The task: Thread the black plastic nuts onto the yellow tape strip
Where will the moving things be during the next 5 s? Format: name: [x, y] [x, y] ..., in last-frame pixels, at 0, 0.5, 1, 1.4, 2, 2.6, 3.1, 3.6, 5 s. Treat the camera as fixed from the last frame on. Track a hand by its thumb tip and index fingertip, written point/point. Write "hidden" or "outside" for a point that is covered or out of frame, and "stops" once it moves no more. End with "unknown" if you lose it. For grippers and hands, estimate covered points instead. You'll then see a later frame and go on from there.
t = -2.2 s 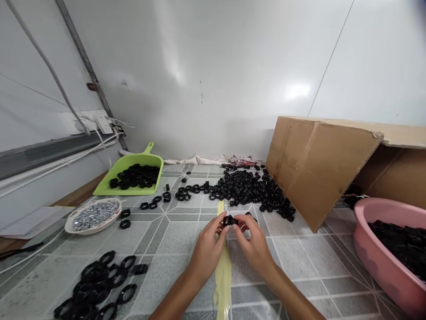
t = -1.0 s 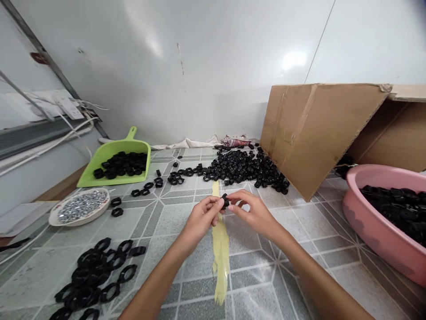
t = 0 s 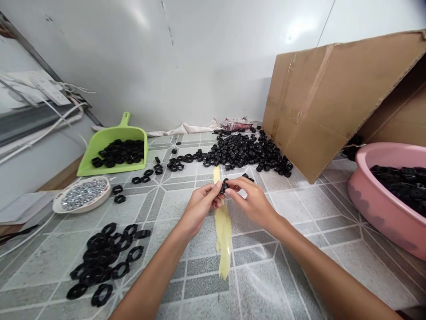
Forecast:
black plastic nut: [224, 188] [230, 190] [224, 187] [229, 191] [231, 192] [229, 192] [229, 192] [229, 190] [231, 194]
left hand: [223, 183]/[226, 193] [232, 192]/[230, 186] [224, 184]/[226, 189] [229, 187]/[229, 192] [233, 189]/[231, 193] [230, 188]/[230, 193] [228, 187]/[230, 197] [230, 189]/[230, 190] [232, 201]/[233, 194]
right hand: [230, 190]/[225, 185] [234, 181]/[236, 204] [228, 190]/[226, 184] [233, 181]/[233, 202] [234, 180]/[236, 202] [230, 187]/[233, 198] [231, 192]/[235, 197] [231, 182]/[235, 201] [230, 183]/[235, 199]

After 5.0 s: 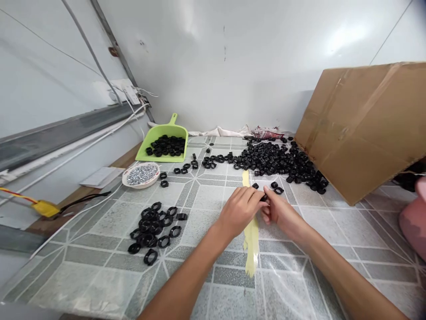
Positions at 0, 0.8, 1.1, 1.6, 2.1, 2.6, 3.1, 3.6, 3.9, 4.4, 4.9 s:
black plastic nut: [264, 197] [259, 195] [262, 197] [260, 198] outside hidden hidden hidden hidden hidden hidden
black plastic nut: hidden hidden hidden [236, 185] [237, 184] [237, 184] [245, 184] [252, 193] stops
small black plastic ring: hidden hidden hidden hidden hidden hidden [302, 179] [256, 193] stops
left hand: [265, 204]/[265, 198] [220, 170]/[213, 160] [224, 168]/[219, 166] [241, 185]/[237, 181] [245, 185]/[239, 183] [241, 182]/[243, 186] [242, 177]/[251, 183] [255, 187]/[257, 199] [257, 188]/[257, 197] [255, 186]/[253, 198] [254, 186]/[251, 198]
right hand: [264, 187]/[266, 203] [264, 194]/[263, 194] [266, 192]/[263, 194] [262, 189]/[258, 201] outside [317, 195]/[310, 186] [296, 181]/[298, 179] [257, 195]/[255, 190] [256, 198]/[256, 194] [257, 198]/[258, 196] [259, 195]/[257, 201]

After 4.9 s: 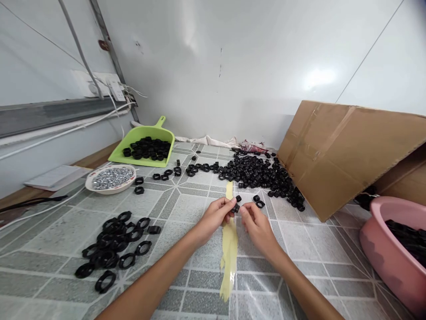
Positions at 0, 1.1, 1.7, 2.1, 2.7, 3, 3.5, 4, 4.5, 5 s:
black plastic nut: [236, 208] [239, 209] [243, 215] [243, 214] [242, 213] [247, 219] [249, 207] [251, 204] [249, 211] [332, 226]
small black plastic ring: [237, 208] [240, 209] hidden hidden [242, 213] [247, 219] [249, 207] [251, 204] [249, 211] [332, 226]
black plastic nut: hidden hidden hidden hidden hidden hidden hidden hidden [214, 194] [224, 194]
left hand: [237, 199]/[233, 212] [239, 201]/[241, 208] [244, 206]/[243, 212] [241, 205]/[242, 212] [245, 215]/[245, 216] [250, 222]/[250, 218] [224, 197]/[218, 181] [196, 176]/[195, 174] [221, 188]/[220, 193] [229, 194]/[224, 190]
right hand: [241, 208]/[240, 214] [245, 208]/[240, 222] [247, 204]/[245, 222] [244, 211]/[244, 225] [246, 205]/[248, 226] [247, 205]/[251, 227] [251, 203]/[247, 207] [254, 199]/[249, 205] [253, 203]/[249, 212] [335, 230]/[334, 219]

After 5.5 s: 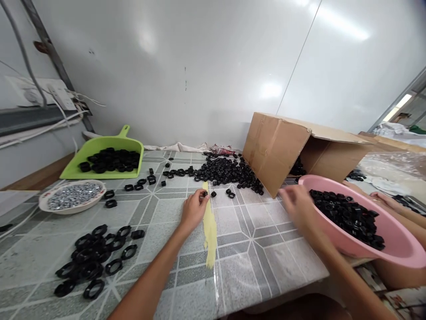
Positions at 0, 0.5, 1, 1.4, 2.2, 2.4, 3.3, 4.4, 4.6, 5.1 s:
black plastic nut: [204, 195] [206, 196] [216, 200] [216, 198] [217, 199] [217, 200] [217, 200] [220, 203] stops
small black plastic ring: hidden [215, 195] [219, 200] [218, 198] [217, 199] [218, 200] [218, 200] [220, 203] stops
left hand: [207, 196]/[206, 193] [208, 200]/[211, 193] [217, 198]/[219, 202] [216, 194]/[220, 200] [217, 195]/[218, 200] [219, 196]/[219, 201] [218, 196]/[220, 201] [220, 196]/[222, 207] [221, 197]/[223, 208] [224, 201]/[221, 205]
right hand: [282, 192]/[281, 194] [213, 198]/[212, 195] [218, 202]/[218, 199] [220, 199]/[217, 196] [222, 195]/[221, 199] [221, 197]/[220, 204] [221, 196]/[220, 203] [220, 198]/[225, 209] [221, 199]/[226, 209] [224, 198]/[229, 209]

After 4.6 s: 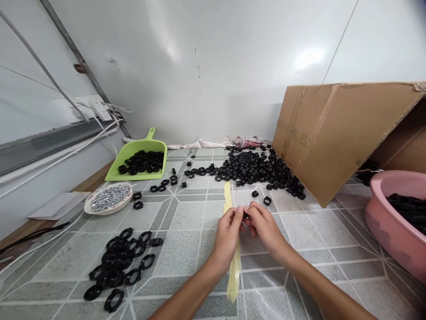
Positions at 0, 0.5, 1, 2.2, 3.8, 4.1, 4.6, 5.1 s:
black plastic nut: [245, 216] [245, 212] [247, 214] [244, 206] hidden hidden hidden hidden
small black plastic ring: [246, 216] [246, 212] [247, 214] [244, 206] hidden hidden hidden hidden
black plastic nut: hidden hidden hidden [188, 185] [228, 204] [236, 209] [236, 204] [242, 205]
left hand: [244, 206]/[248, 219] [248, 212]/[245, 215] [250, 222]/[247, 215] [193, 184]/[188, 182] [233, 207]/[231, 204] [239, 213]/[237, 209] [240, 207]/[241, 199] [242, 205]/[243, 205]
right hand: [245, 207]/[252, 220] [249, 207]/[256, 221] [247, 210]/[253, 222] [242, 209]/[243, 207] [394, 227]/[387, 206] [251, 217]/[239, 202] [244, 214]/[242, 209] [245, 211]/[243, 201]

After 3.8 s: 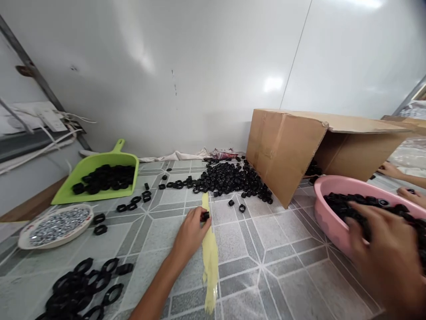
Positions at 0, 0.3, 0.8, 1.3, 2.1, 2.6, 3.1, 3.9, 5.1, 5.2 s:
black plastic nut: [205, 216] [213, 219] [212, 215] [219, 215] [218, 216] [219, 214] [224, 219] [219, 214] stops
left hand: [209, 218]/[208, 215] [215, 223]/[213, 219] [215, 217]/[217, 209] [218, 215]/[219, 215] [220, 218]/[220, 212] [219, 218]/[219, 213] [224, 218]/[226, 217] [218, 215]/[219, 213] [217, 214]/[218, 218] [217, 214]/[219, 219]
right hand: [321, 218]/[318, 204] [226, 226]/[215, 212] [220, 224]/[218, 219] [221, 220]/[219, 211] [221, 221]/[217, 215] [221, 217]/[216, 216] [230, 204]/[225, 226] [222, 218]/[219, 210] [220, 219]/[220, 213] [220, 219]/[221, 214]

